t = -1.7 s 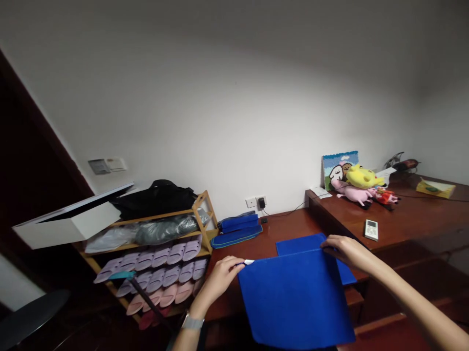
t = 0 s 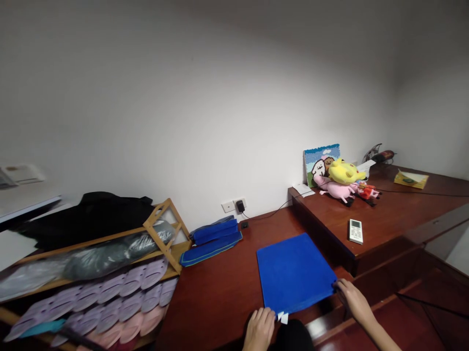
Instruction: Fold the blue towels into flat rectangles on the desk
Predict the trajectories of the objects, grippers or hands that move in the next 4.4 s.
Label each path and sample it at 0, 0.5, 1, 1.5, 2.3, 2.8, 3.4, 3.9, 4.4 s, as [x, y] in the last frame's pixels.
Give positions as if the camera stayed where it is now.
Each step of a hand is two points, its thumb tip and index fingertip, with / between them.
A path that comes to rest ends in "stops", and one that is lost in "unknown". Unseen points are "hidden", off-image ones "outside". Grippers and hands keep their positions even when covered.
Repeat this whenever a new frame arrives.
folded blue towel with white tag: [295, 274] [295, 276] [293, 274] [295, 276] [283, 241] [281, 227] stops
blue towel with green trim: [211, 250] [211, 250] [211, 250] [211, 250] [211, 250] [211, 250] [210, 254] [215, 273] [215, 317]
left hand: [267, 316]/[275, 313] [271, 319]/[276, 319] [271, 316]/[278, 314] [255, 309]/[260, 304] [216, 302]/[217, 290] [215, 308]/[218, 293] [216, 310]/[218, 294] [216, 303]/[219, 294] [217, 335]/[230, 330]
right hand: [338, 288]/[333, 287] [339, 293]/[333, 289] [336, 289]/[329, 288] [305, 288]/[302, 277] [277, 250]/[277, 241] [276, 234]/[277, 228] [233, 251]/[230, 247] [234, 294]/[228, 295] outside

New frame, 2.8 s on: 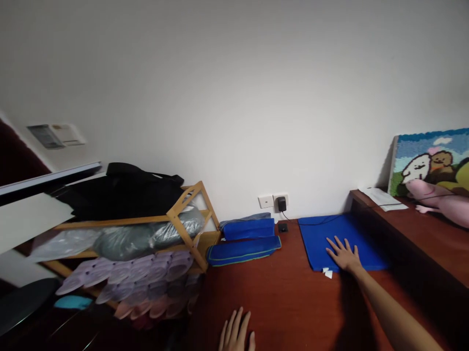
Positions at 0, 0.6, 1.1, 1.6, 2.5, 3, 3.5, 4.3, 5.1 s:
blue towel with green trim: [244, 250] [242, 255] [250, 290] outside outside outside [296, 252] [293, 331] [291, 335]
left hand: [245, 334]/[250, 313] [247, 340]/[251, 316] [250, 341]/[254, 323] outside outside outside [144, 267]/[144, 259] outside outside
right hand: [329, 249]/[328, 239] [270, 259]/[266, 251] [275, 334]/[265, 329] outside unknown

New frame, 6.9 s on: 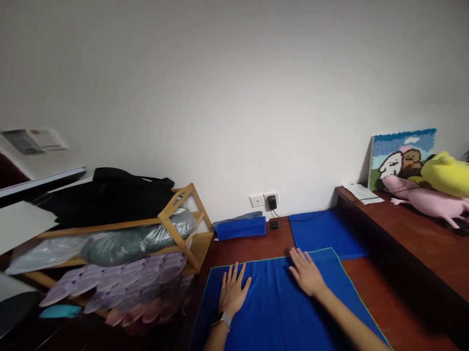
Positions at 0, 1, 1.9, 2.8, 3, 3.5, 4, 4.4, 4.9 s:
left hand: [249, 277]/[244, 263] [238, 276]/[234, 263] [233, 277]/[230, 263] [233, 276]/[230, 262] [231, 275]/[229, 262] [240, 335]/[239, 309] [218, 350]/[215, 322] [218, 349]/[215, 321] unknown
right hand: [291, 267]/[291, 251] [312, 262]/[311, 247] [321, 256]/[322, 244] [343, 283]/[344, 267] [323, 291]/[322, 270] [302, 307]/[302, 285] [312, 318]/[312, 292] [306, 340]/[306, 308] [346, 342]/[343, 309]

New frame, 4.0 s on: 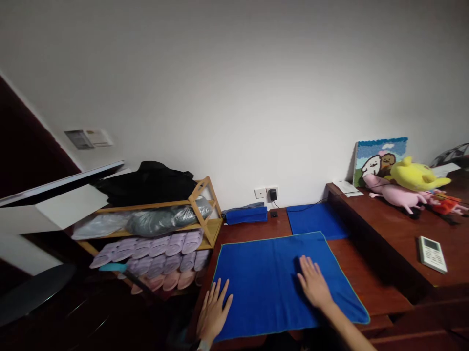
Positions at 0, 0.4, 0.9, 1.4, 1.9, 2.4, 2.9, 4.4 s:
right hand: [299, 274]/[301, 259] [294, 289]/[296, 271] [322, 289]/[323, 271] [309, 301]/[309, 281] [316, 289]/[317, 271] [308, 288]/[309, 272] [305, 271]/[307, 257] [305, 236]/[308, 228]

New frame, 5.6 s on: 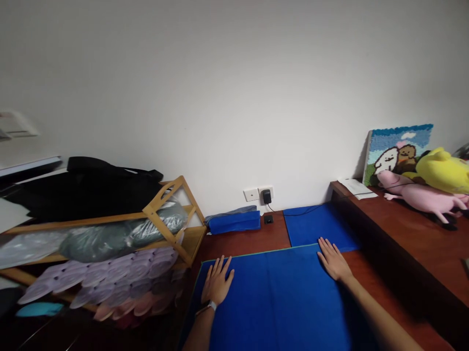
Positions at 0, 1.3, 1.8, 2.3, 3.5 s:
right hand: [318, 253]/[318, 240] [343, 278]/[341, 263] [280, 291]/[279, 269] [345, 288]/[345, 270] [327, 251]/[322, 242]

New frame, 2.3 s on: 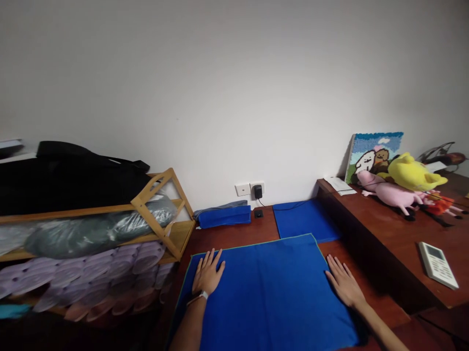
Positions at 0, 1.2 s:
right hand: [326, 273]/[326, 258] [311, 242]/[307, 234]

